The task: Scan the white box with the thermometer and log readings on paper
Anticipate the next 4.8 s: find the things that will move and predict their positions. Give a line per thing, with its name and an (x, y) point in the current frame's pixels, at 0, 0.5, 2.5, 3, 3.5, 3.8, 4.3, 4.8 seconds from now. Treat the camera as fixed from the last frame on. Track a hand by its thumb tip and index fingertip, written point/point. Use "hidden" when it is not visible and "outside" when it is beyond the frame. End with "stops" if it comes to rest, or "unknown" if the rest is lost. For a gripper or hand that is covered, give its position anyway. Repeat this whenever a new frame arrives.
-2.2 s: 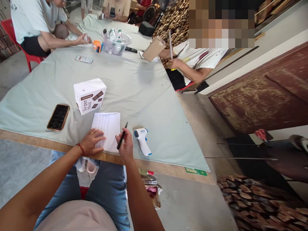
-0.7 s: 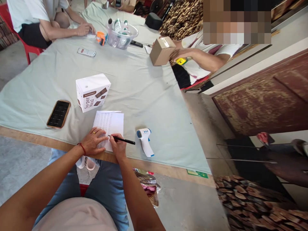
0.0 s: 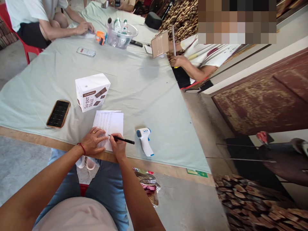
white Super Meal box: (92, 92) (92, 92) (91, 92) (86, 93) (97, 109) stops
white and blue infrared thermometer: (145, 140) (145, 140) (143, 134) (146, 132) (113, 121) (106, 111) stops
black pen: (122, 139) (122, 139) (120, 133) stops
left hand: (104, 148)/(107, 139) (104, 148)/(107, 139) (86, 111)/(71, 101) (86, 109)/(81, 103) (85, 117)/(87, 113) stops
right hand: (111, 136)/(111, 137) (111, 136)/(111, 137) (137, 138)/(148, 134) (140, 135)/(145, 134) (107, 126)/(107, 132) (102, 116)/(102, 124) (101, 115)/(101, 123) (99, 115)/(100, 123)

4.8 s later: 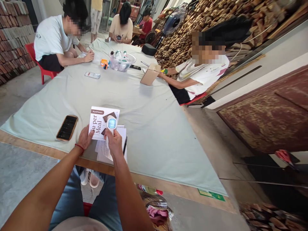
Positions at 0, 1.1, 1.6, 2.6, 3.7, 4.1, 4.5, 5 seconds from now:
white Super Meal box: (104, 123) (106, 123) (100, 105) (102, 109) stops
white and blue infrared thermometer: (111, 125) (141, 146) (143, 148) (134, 138) stops
black pen: (125, 145) (125, 145) (125, 145) (124, 149) (129, 148) (129, 155) stops
left hand: (93, 130)/(95, 126) (96, 132)/(94, 124) (95, 120)/(88, 115) (106, 161)/(108, 147) (107, 162)/(112, 152) stops
right hand: (106, 129)/(107, 136) (135, 149)/(133, 150) (138, 152)/(135, 151) (124, 143)/(127, 141) (119, 147)/(118, 147) (119, 151)/(119, 152) stops

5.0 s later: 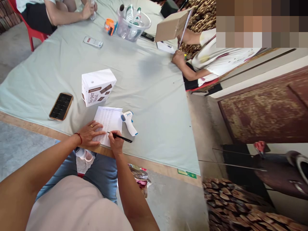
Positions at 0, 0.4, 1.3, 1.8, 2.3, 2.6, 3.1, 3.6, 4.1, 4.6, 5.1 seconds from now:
white Super Meal box: (98, 87) (98, 87) (98, 87) (98, 87) (98, 87) (98, 87) (98, 87) (95, 86) (101, 105) (97, 107) (97, 105)
white and blue infrared thermometer: (128, 122) (128, 122) (128, 122) (128, 122) (128, 122) (128, 122) (128, 122) (127, 119) (128, 119) (106, 120) (105, 108)
left hand: (99, 143)/(105, 133) (99, 143)/(105, 134) (99, 143)/(105, 133) (99, 143)/(105, 134) (99, 143)/(105, 133) (99, 143)/(105, 133) (99, 144)/(97, 137) (92, 102)/(87, 89) (91, 111)/(89, 103) (88, 113)/(88, 107) (88, 113)/(89, 108)
right hand: (111, 133)/(110, 135) (111, 133)/(111, 135) (112, 133)/(111, 135) (112, 133)/(112, 135) (112, 133)/(112, 135) (117, 132)/(115, 132) (122, 133)/(116, 127) (125, 127)/(130, 121) (124, 127)/(129, 121) (103, 127)/(103, 129) (101, 115)/(101, 121)

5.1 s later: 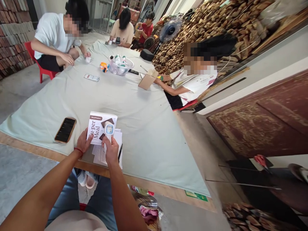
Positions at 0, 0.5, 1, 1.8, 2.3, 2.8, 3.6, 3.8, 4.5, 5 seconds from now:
white Super Meal box: (102, 128) (102, 129) (102, 129) (104, 128) (95, 110) (99, 116) stops
white and blue infrared thermometer: (109, 131) (110, 130) (109, 131) (134, 149) (138, 151) (128, 138) (131, 144) stops
black pen: (120, 151) (120, 151) (120, 151) (120, 151) (120, 151) (120, 151) (120, 160) (129, 164) (125, 158) (124, 158)
left hand: (93, 134)/(93, 130) (92, 134)/(93, 130) (93, 134)/(93, 130) (94, 134)/(92, 128) (92, 121)/(85, 116) (102, 154)/(103, 146) (105, 163)/(108, 155) stops
right hand: (105, 137)/(105, 142) (105, 137)/(105, 142) (105, 137)/(105, 143) (128, 155)/(127, 155) (134, 156)/(134, 152) (127, 144)/(131, 140) (121, 155)/(122, 150) (122, 154)/(118, 150) (115, 155)/(115, 155) (114, 154)/(113, 156)

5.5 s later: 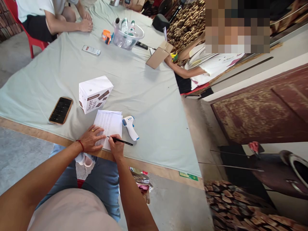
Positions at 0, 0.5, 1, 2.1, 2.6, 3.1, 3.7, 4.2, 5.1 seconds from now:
white Super Meal box: (96, 94) (96, 94) (96, 94) (96, 94) (96, 94) (95, 92) (104, 109) stops
white and blue infrared thermometer: (130, 127) (130, 127) (130, 127) (130, 127) (130, 127) (129, 123) (133, 121) (110, 127) (106, 127)
left hand: (102, 146)/(105, 138) (102, 146)/(105, 138) (102, 146)/(105, 138) (102, 146)/(105, 138) (101, 137)/(101, 133) (90, 109)/(84, 98) (93, 117)/(93, 114) (91, 118)/(92, 115) (91, 118)/(92, 116)
right hand: (111, 137)/(110, 139) (111, 137)/(111, 139) (111, 138)/(111, 139) (112, 137)/(112, 139) (120, 135)/(117, 129) (130, 132)/(134, 125) (124, 127)/(122, 128) (106, 134)/(106, 140) (102, 133)/(102, 137)

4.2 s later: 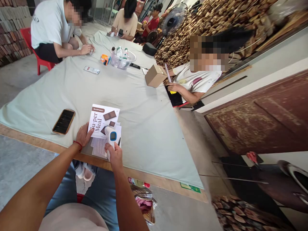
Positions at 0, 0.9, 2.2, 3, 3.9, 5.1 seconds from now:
white Super Meal box: (103, 121) (104, 121) (92, 103) (94, 106) stops
white and blue infrared thermometer: (111, 137) (108, 136) (142, 146) (126, 130) (129, 134) (129, 134)
black pen: (119, 141) (119, 141) (119, 141) (119, 141) (131, 155) (124, 149)
left hand: (93, 128)/(94, 125) (93, 128)/(94, 126) (90, 117)/(81, 108) (102, 154)/(104, 144) (104, 155)/(107, 147) (104, 155)/(107, 147)
right hand: (107, 143)/(107, 149) (104, 143)/(103, 146) (136, 151)/(135, 148) (126, 135)/(129, 133) (122, 144)/(118, 140) (113, 147)/(112, 148)

